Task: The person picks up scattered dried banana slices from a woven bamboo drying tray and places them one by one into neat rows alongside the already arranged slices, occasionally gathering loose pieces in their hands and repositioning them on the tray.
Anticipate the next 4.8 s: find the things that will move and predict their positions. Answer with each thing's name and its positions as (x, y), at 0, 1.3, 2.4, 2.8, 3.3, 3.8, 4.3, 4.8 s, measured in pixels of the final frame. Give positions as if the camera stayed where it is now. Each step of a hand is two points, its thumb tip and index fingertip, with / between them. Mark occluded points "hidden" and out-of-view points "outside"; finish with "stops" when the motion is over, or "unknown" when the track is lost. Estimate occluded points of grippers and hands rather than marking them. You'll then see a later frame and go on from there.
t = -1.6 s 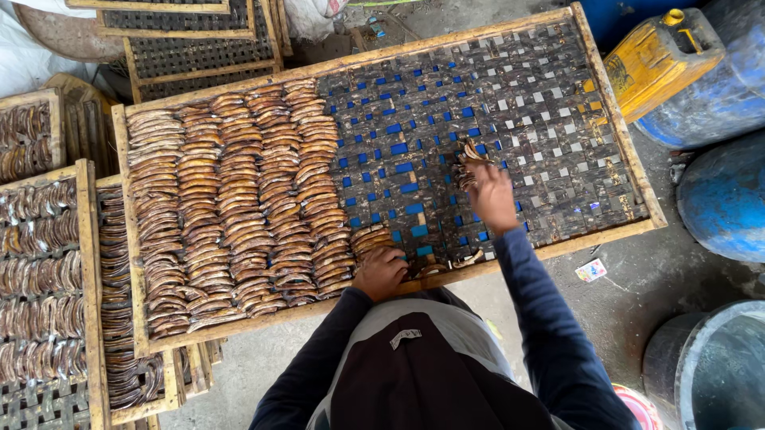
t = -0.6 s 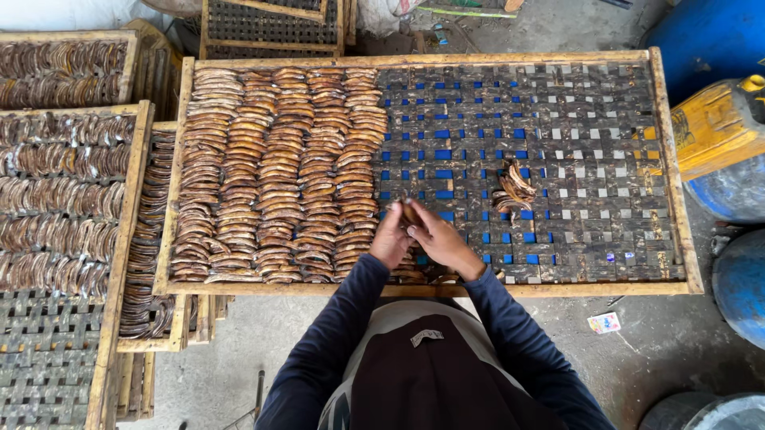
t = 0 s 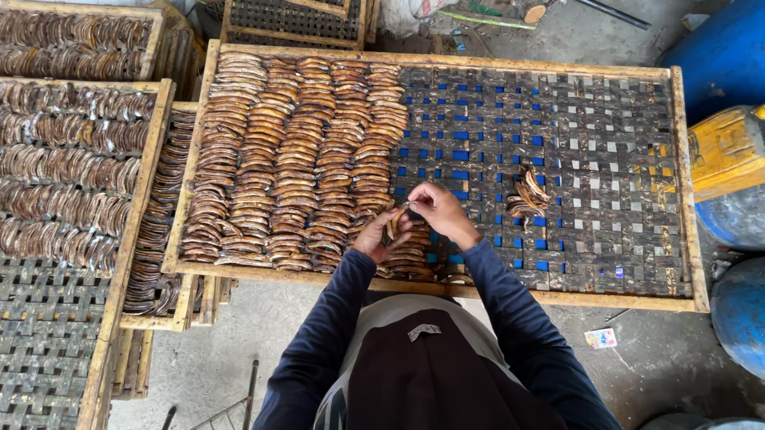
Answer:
bunch of dried banana slices: (396, 223) (372, 212) (378, 204) (367, 202) (378, 202) (368, 202) (373, 197) (386, 198)
left hand: (393, 211)/(402, 210) (379, 198)/(380, 199) (391, 206)/(386, 195) (382, 202)/(375, 195) (393, 204)/(387, 195) (382, 196)/(377, 191) (386, 196)/(380, 191) (395, 207)/(382, 185)
right hand: (411, 206)/(410, 198) (434, 204)/(435, 196) (404, 205)/(404, 199) (405, 203)/(406, 197) (414, 194)/(412, 190) (406, 194)/(411, 189) (406, 199)/(401, 192) (413, 202)/(407, 194)

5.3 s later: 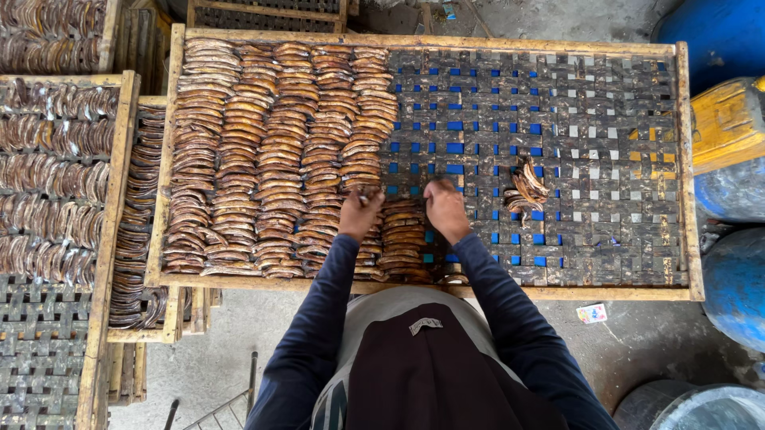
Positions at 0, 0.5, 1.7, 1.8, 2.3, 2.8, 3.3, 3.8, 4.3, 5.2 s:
bunch of dried banana slices: (366, 195) (366, 194) (373, 203) (373, 205) (360, 191) (346, 190) (368, 190) (355, 188) (356, 186) (363, 177)
left hand: (384, 195)/(375, 190) (385, 195)/(380, 188) (366, 180)/(388, 184) (368, 182)/(383, 186) (373, 188)/(372, 185) (360, 185)/(351, 182) (384, 189)/(381, 183) (369, 181)/(370, 178) (371, 181)/(372, 180) (381, 177)/(375, 168)
right hand: (427, 194)/(424, 191) (397, 186)/(397, 180) (380, 190)/(380, 181) (383, 191)/(384, 184) (389, 192)/(389, 188) (398, 186)/(400, 178) (415, 188)/(411, 187) (388, 181)/(386, 174) (399, 184)/(398, 179) (393, 171)/(389, 166)

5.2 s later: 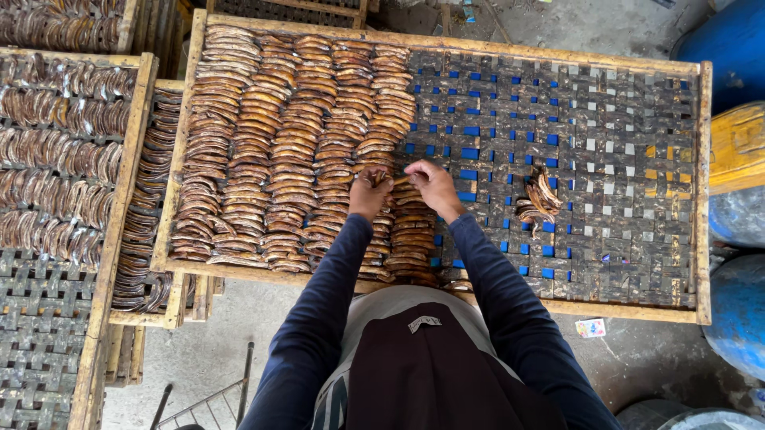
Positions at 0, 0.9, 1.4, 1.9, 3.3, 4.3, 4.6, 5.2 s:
bunch of dried banana slices: (377, 177) (372, 175) (374, 183) (384, 171) (388, 159) (382, 158) (386, 164) (393, 185)
left hand: (395, 178)/(389, 168) (378, 163)/(380, 165) (390, 177)/(384, 172) (397, 167)/(389, 163) (402, 159)/(397, 149) (399, 155)/(379, 145) (389, 153)/(387, 150) (393, 178)/(395, 167)
right hand: (408, 173)/(404, 167) (388, 178)/(387, 164) (396, 165)/(399, 164) (413, 161)/(416, 158) (413, 154)/(413, 147) (432, 156)/(430, 150) (393, 168)/(395, 154) (405, 191)/(407, 185)

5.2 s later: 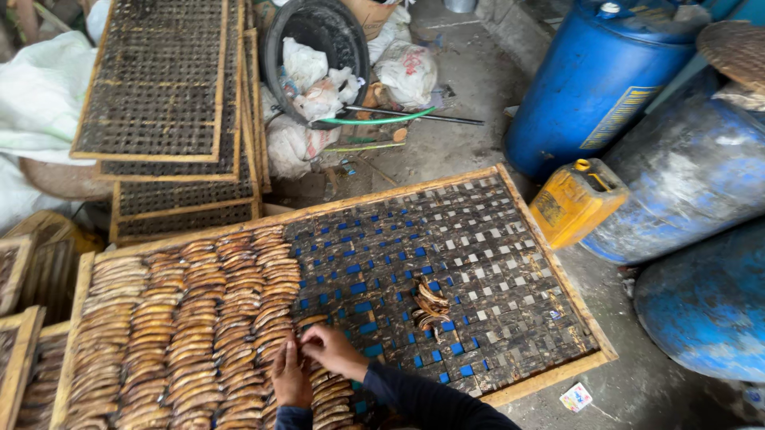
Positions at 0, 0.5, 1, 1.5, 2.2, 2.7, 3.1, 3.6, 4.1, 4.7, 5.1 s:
bunch of dried banana slices: (433, 301) (433, 301) (433, 301) (433, 301) (433, 301) (433, 301) (427, 293) (433, 290) (331, 332) (283, 341) (265, 361)
dried banana slice: hidden hidden hidden hidden hidden hidden hidden hidden hidden (301, 314) (281, 307)
left hand: (289, 341)/(291, 329) (299, 343)/(307, 336) (297, 334)/(299, 328) (295, 307)/(289, 298) (295, 311)/(290, 305) (290, 306)/(290, 303) (309, 321)/(306, 319) (393, 320)/(391, 304) (316, 325)/(333, 317) (272, 336)/(272, 331) (267, 355)/(261, 353)
right hand: (303, 349)/(304, 343) (310, 341)/(308, 333) (305, 320)/(300, 313) (297, 303)/(299, 297) (306, 298)/(308, 295) (380, 285)/(382, 277) (415, 301)/(422, 275) (422, 281)/(426, 267) (331, 318)/(320, 303) (310, 305)/(310, 301) (280, 298)/(279, 291)

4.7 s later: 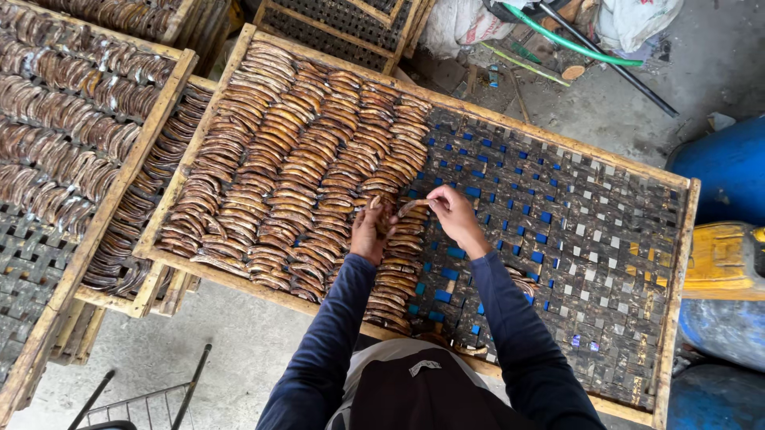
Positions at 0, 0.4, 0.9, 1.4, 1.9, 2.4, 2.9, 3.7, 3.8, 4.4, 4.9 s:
bunch of dried banana slices: (381, 215) (359, 222) (367, 221) (382, 220) (361, 213) (380, 208) (364, 214) (384, 216) (383, 213) (400, 173) (407, 162)
dried banana slice: (414, 204) (400, 186) (412, 194) hidden hidden hidden hidden hidden hidden hidden hidden
dried banana slice: hidden hidden hidden hidden hidden hidden hidden hidden hidden (419, 175) (435, 175)
left hand: (379, 206)/(378, 201) (367, 219)/(361, 213) (373, 219)/(369, 212) (384, 212)/(392, 209) (366, 208)/(370, 205) (387, 208)/(386, 201) (370, 212)/(371, 205) (386, 211)/(391, 207) (385, 207)/(389, 205) (412, 171)/(404, 171) (422, 161)/(412, 151)
right hand: (428, 203)/(429, 199) (405, 178)/(407, 172) (422, 191)/(425, 188) (395, 208)/(390, 198) (424, 181)/(429, 177) (416, 193)/(414, 178) (419, 180)/(417, 175) (396, 218)/(388, 203) (397, 211)/(394, 202) (427, 171)/(427, 167) (448, 172)/(446, 165)

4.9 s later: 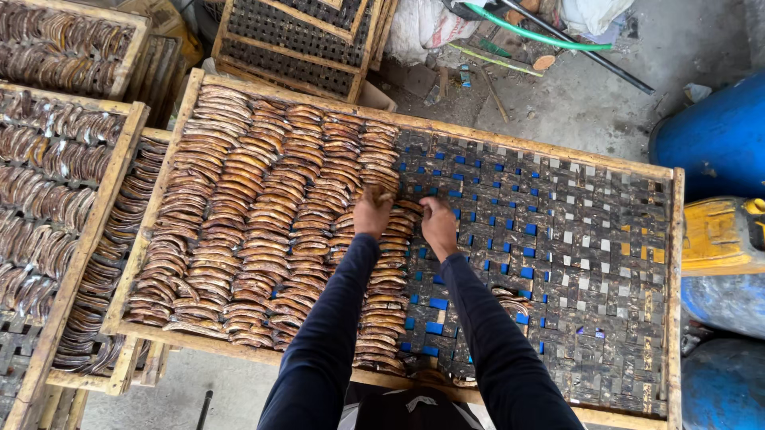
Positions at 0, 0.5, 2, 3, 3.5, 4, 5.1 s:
bunch of dried banana slices: (378, 195) (376, 190) (389, 184) (386, 178) (400, 192) (388, 186) (393, 177)
dried banana slice: hidden (390, 190) (416, 200) hidden hidden hidden hidden
left hand: (393, 192)/(382, 182) (391, 194)/(385, 186) (402, 187)/(395, 179) (395, 174)/(392, 170) (398, 179)/(411, 174) (395, 179)/(396, 179) (403, 179)/(396, 167)
right hand: (422, 200)/(419, 193) (391, 194)/(392, 187) (432, 195)/(432, 189) (420, 188)/(420, 186) (408, 183)/(409, 168) (412, 185)/(414, 174) (425, 187)/(418, 186)

